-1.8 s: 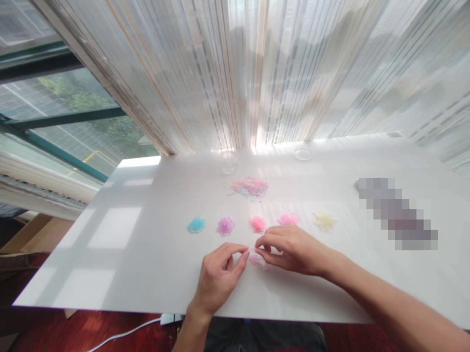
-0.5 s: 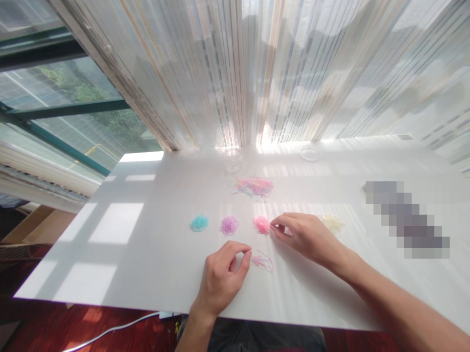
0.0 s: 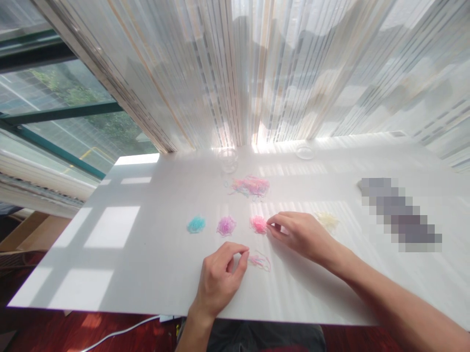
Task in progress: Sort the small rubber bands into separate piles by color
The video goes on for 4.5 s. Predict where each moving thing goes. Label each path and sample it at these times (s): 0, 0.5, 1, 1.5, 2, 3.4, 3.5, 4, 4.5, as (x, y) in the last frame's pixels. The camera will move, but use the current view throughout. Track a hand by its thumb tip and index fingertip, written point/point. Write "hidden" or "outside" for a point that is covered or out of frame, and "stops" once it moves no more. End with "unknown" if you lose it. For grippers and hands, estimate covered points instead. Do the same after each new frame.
pink rubber band: hidden hidden hidden hidden hidden hidden hidden (252, 253) (264, 219)
right hand: (272, 225)/(272, 231) (273, 220)/(270, 222) (259, 263)/(260, 261) (258, 258)/(261, 260) (258, 259)/(257, 259) (262, 253)/(260, 258) (261, 252)/(260, 257) (259, 253)/(258, 257) (271, 222)/(268, 225)

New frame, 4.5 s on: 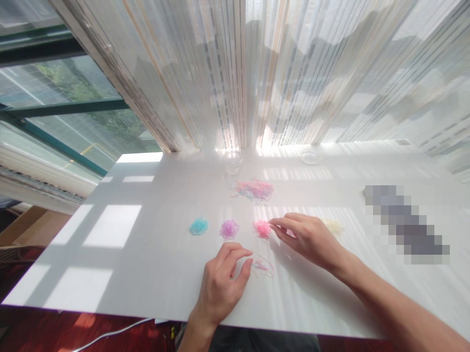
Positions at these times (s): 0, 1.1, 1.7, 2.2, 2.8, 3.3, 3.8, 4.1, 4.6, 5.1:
left hand: (247, 261)/(251, 256) (247, 274)/(259, 260) (252, 269)/(258, 261) (255, 269)/(259, 268) (253, 268)/(257, 264) (247, 255)/(254, 252) (250, 254)/(256, 257) (237, 256)/(241, 258) (240, 265)/(244, 269) (239, 267)/(245, 269)
right hand: (275, 227)/(272, 230) (267, 265)/(275, 272) (270, 264)/(273, 270) (274, 259)/(271, 264) (271, 264)/(264, 260) (275, 262)/(270, 261) (278, 262)/(272, 262) (276, 264)/(270, 263) (275, 260)/(269, 258) (278, 268)/(271, 265)

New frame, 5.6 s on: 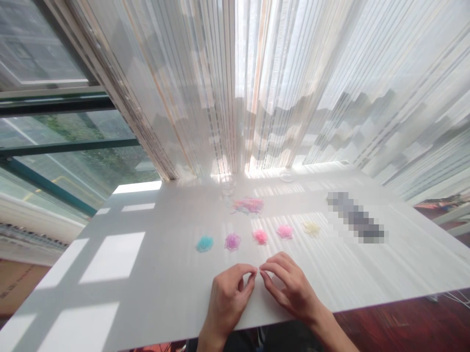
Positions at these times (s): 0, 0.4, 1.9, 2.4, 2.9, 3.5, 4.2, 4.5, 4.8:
yellow rubber band: hidden hidden (266, 271) (318, 227) (322, 229) hidden hidden hidden hidden
right hand: (264, 272)/(259, 271) (265, 273)/(260, 273) (271, 272)/(266, 273) (322, 226)/(320, 227) (326, 227)/(322, 230) (269, 269)/(264, 266) (272, 270)/(266, 270) (273, 271)/(267, 271) (275, 267)/(270, 267)

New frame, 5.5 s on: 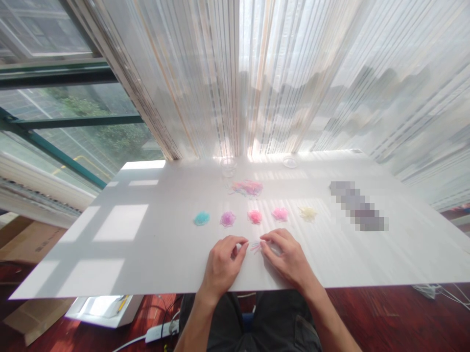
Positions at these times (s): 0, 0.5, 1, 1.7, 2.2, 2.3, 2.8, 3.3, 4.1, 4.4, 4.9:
yellow rubber band: hidden hidden hidden hidden hidden (259, 247) (310, 217) (313, 215) hidden hidden hidden
right hand: (264, 242)/(261, 242) (263, 247)/(258, 248) (266, 242)/(263, 243) (264, 247)/(259, 248) (264, 247)/(260, 249) (264, 247)/(261, 249) (309, 219)/(309, 220) (315, 214)/(315, 217) (263, 243)/(259, 244) (263, 246)/(257, 243) (266, 243)/(263, 245)

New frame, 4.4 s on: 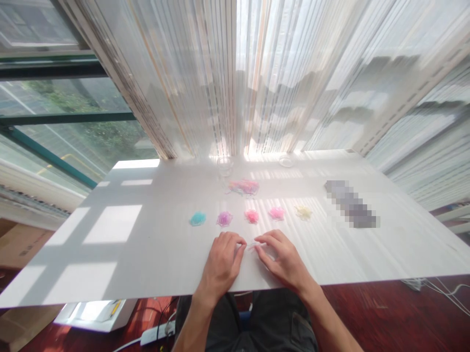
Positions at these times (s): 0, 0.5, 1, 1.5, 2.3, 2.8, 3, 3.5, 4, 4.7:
yellow rubber band: hidden hidden hidden hidden (255, 246) (266, 239) (302, 213) (311, 212) hidden hidden
right hand: (260, 246)/(254, 243) (263, 242)/(260, 244) (260, 247)/(254, 246) (259, 247)/(256, 249) (260, 249)/(256, 247) (272, 238)/(270, 240) (303, 215)/(303, 218) (314, 210)/(313, 213) (267, 243)/(262, 245) (258, 247)/(253, 244)

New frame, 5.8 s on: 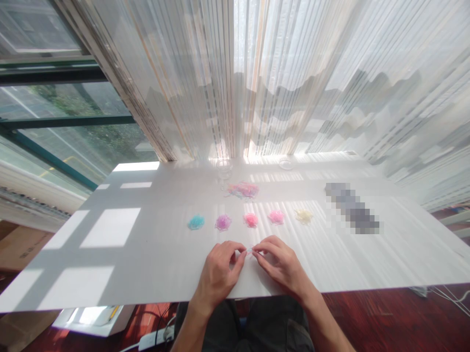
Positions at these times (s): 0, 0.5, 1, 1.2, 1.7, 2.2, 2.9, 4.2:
teal rubber band: (247, 251) (238, 248) (193, 222) (192, 223) hidden hidden hidden hidden
left hand: (244, 252)/(246, 254) (230, 248)/(232, 248) (189, 222)/(190, 222) (187, 224)/(189, 222) (240, 252)/(241, 247) (243, 252)/(246, 255) (248, 253)/(249, 256) (244, 254)/(247, 254)
right hand: (258, 253)/(253, 253) (258, 252)/(254, 253) (259, 251)/(255, 254) (259, 251)/(255, 254) (267, 244)/(261, 243) (264, 248)/(257, 248) (266, 248)/(258, 248) (259, 254)/(253, 252)

